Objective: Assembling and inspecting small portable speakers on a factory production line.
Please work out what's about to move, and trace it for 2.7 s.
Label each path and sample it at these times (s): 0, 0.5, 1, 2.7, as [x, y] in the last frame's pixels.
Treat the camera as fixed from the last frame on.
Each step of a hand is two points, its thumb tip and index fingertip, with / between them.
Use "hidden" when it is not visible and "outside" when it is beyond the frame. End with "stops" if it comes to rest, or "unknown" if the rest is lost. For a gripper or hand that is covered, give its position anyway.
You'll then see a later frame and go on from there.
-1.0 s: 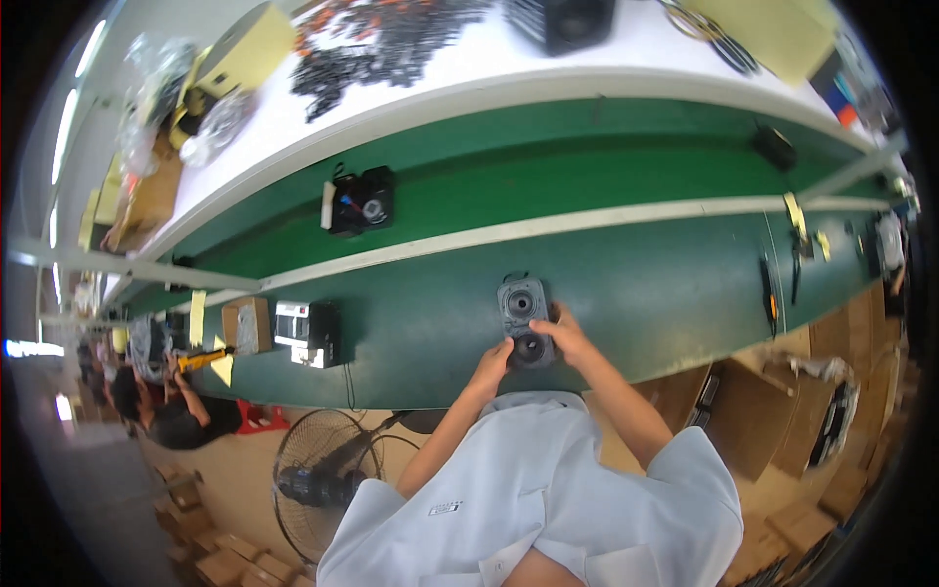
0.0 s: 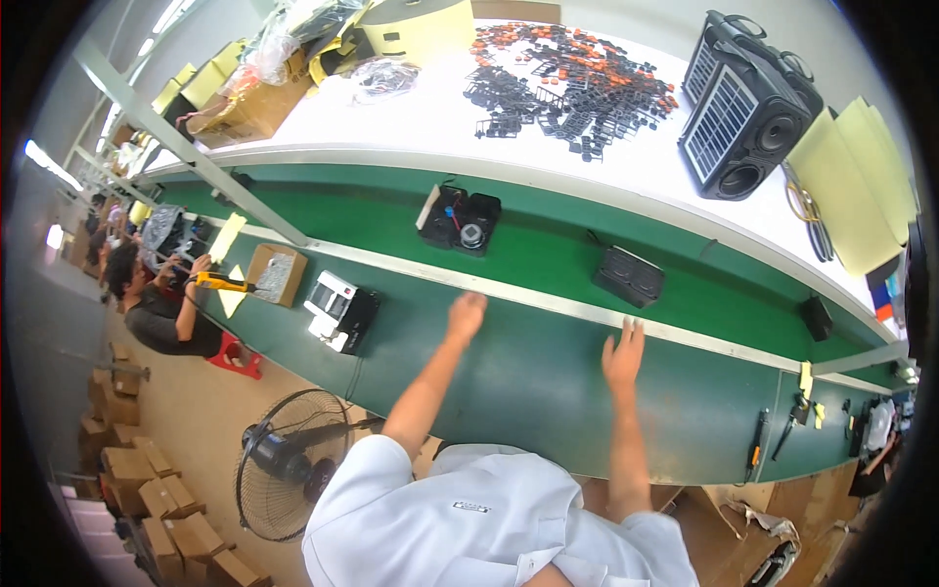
open black speaker with exposed wiring: [459, 220] [469, 216] [505, 259] [510, 400]
left hand: [480, 295]/[481, 297] [470, 238]/[465, 235] [506, 283]/[504, 276] [514, 358]/[513, 348]
right hand: [613, 338]/[628, 317] [566, 529]/[568, 526] [561, 480]/[564, 477] [557, 395]/[577, 383]

